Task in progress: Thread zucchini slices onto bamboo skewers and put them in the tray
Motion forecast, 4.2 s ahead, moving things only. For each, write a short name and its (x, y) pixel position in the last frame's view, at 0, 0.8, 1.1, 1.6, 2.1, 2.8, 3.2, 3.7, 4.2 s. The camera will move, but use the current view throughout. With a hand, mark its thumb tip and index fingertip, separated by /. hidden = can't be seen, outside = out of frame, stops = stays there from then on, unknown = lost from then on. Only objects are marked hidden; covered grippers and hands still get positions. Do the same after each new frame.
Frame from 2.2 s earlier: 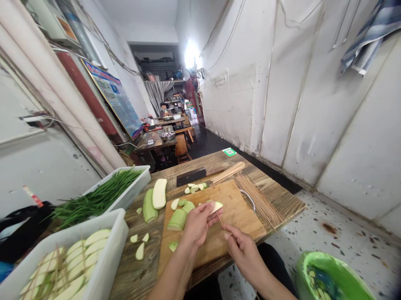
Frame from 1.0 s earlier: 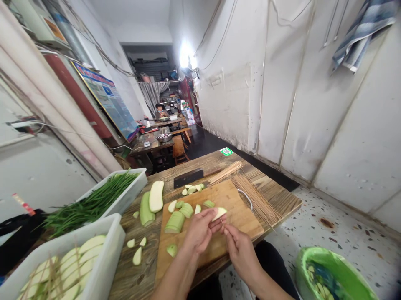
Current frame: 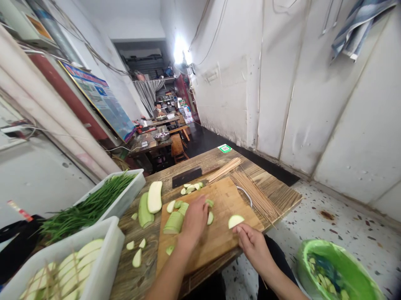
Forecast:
bamboo skewer: (231, 217) (225, 222) (219, 230) (218, 229) (218, 229) (223, 228) (235, 227) (241, 227) (233, 244)
half-moon zucchini slice: (236, 221) (234, 229) (227, 240) (227, 241) (228, 241) (230, 238) (233, 222) (239, 223) (231, 237)
half-moon zucchini slice: (209, 203) (207, 198) (207, 202) (204, 202) (206, 203) (213, 206) (228, 214) (234, 215) (225, 228)
left hand: (211, 205)/(212, 199) (207, 201)/(207, 199) (204, 202)/(205, 202) (201, 203)/(202, 201) (202, 204)/(203, 202) (211, 208)/(212, 206) (220, 210)/(221, 206) (213, 200)/(210, 200) (207, 200)/(209, 199)
right hand: (237, 227)/(233, 235) (235, 236)/(231, 246) (230, 246)/(228, 260) (229, 249)/(224, 259) (230, 247)/(226, 260) (232, 244)/(229, 258) (235, 227)/(233, 237) (240, 229)/(238, 240) (233, 243)/(232, 258)

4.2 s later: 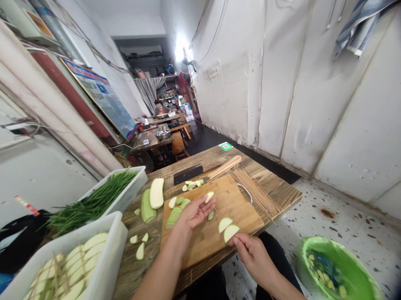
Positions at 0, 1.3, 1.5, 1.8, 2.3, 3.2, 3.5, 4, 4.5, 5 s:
bamboo skewer: (233, 238) (235, 240) (235, 240) (235, 239) (235, 239) (237, 239) (235, 238) (227, 235) (227, 234) (226, 222)
half-moon zucchini slice: (231, 232) (233, 234) (233, 234) (232, 233) (233, 233) (235, 234) (233, 233) (225, 230) (225, 229) (225, 217)
half-moon zucchini slice: (225, 223) (227, 225) (227, 226) (227, 225) (227, 224) (229, 225) (227, 224) (220, 221) (220, 221) (221, 209)
half-moon zucchini slice: (209, 197) (210, 199) (210, 199) (210, 198) (210, 198) (213, 198) (213, 199) (209, 196) (211, 198) (221, 202)
left hand: (208, 197)/(210, 196) (209, 198)/(211, 196) (209, 198)/(211, 197) (208, 198)/(210, 196) (208, 197)/(211, 196) (211, 196)/(214, 195) (211, 197)/(214, 197) (208, 193)/(209, 194) (209, 197)/(208, 198) (219, 199)/(220, 202)
right hand: (233, 238)/(232, 252) (235, 240)/(235, 254) (236, 240)/(237, 255) (236, 239)/(236, 254) (236, 240)/(236, 253) (236, 238)/(235, 251) (234, 238)/(232, 251) (226, 234)/(225, 248) (226, 233)/(225, 247) (226, 223)/(223, 234)

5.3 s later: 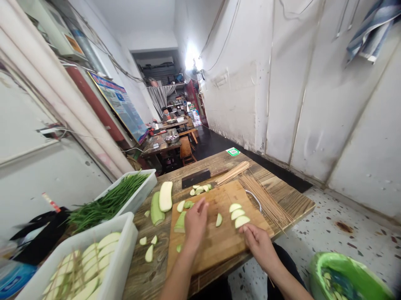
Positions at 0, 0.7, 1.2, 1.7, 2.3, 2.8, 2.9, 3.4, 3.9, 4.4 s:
bamboo skewer: (244, 227) (242, 231) (239, 237) (235, 242) (235, 245) (236, 246) stops
half-moon zucchini slice: (242, 221) (241, 225) (236, 232) (233, 236) (232, 238) (232, 240) stops
half-moon zucchini slice: (237, 213) (236, 217) (231, 223) (227, 227) (226, 230) (226, 231) stops
half-moon zucchini slice: (235, 207) (233, 210) (227, 214) (223, 220) (222, 223) (222, 223) stops
half-moon zucchini slice: hidden (199, 207) (210, 197) (208, 202) (210, 204) stops
left hand: (211, 204)/(208, 199) (201, 209)/(199, 207) (209, 202)/(210, 191) (207, 202)/(209, 197) (208, 202)/(211, 200) stops
right hand: (243, 226)/(239, 235) (242, 230)/(238, 239) (238, 237)/(236, 249) (234, 242)/(233, 256) (234, 244)/(233, 257) (234, 245)/(234, 260) (235, 245)/(234, 260) stops

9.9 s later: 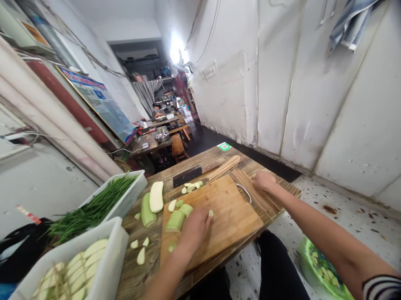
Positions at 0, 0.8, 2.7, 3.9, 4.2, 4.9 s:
bamboo skewer: hidden (262, 179) (218, 217) (216, 229) (216, 230) (214, 225)
left hand: (207, 215)/(209, 216) (193, 208)/(191, 201) (199, 205)/(200, 201) (198, 203)/(200, 201) (200, 201)/(201, 200) (203, 200)/(205, 200)

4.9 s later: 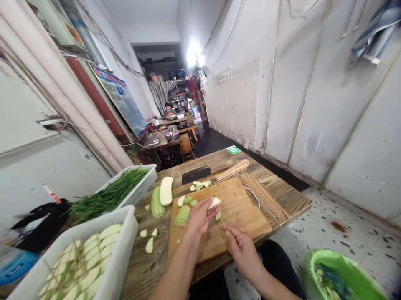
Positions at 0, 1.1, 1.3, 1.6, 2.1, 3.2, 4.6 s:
bamboo skewer: (223, 223) (223, 220) (224, 221) (227, 222) (227, 235) (237, 234) (223, 222)
half-moon zucchini slice: (215, 203) (218, 206) (219, 207) (222, 210) (211, 205) (235, 225) (232, 233)
half-moon zucchini slice: hidden hidden hidden hidden hidden (194, 203) (204, 201)
left hand: (213, 199)/(214, 199) (217, 203)/(218, 202) (218, 203)/(219, 202) (221, 206)/(223, 207) (209, 204)/(210, 203) (199, 208)/(198, 199) (209, 207)/(205, 188)
right hand: (225, 229)/(217, 228) (226, 226)/(218, 228) (226, 227)/(218, 229) (226, 223)/(220, 229) (232, 245)/(229, 258) (237, 232)/(236, 244) (235, 241)/(233, 253)

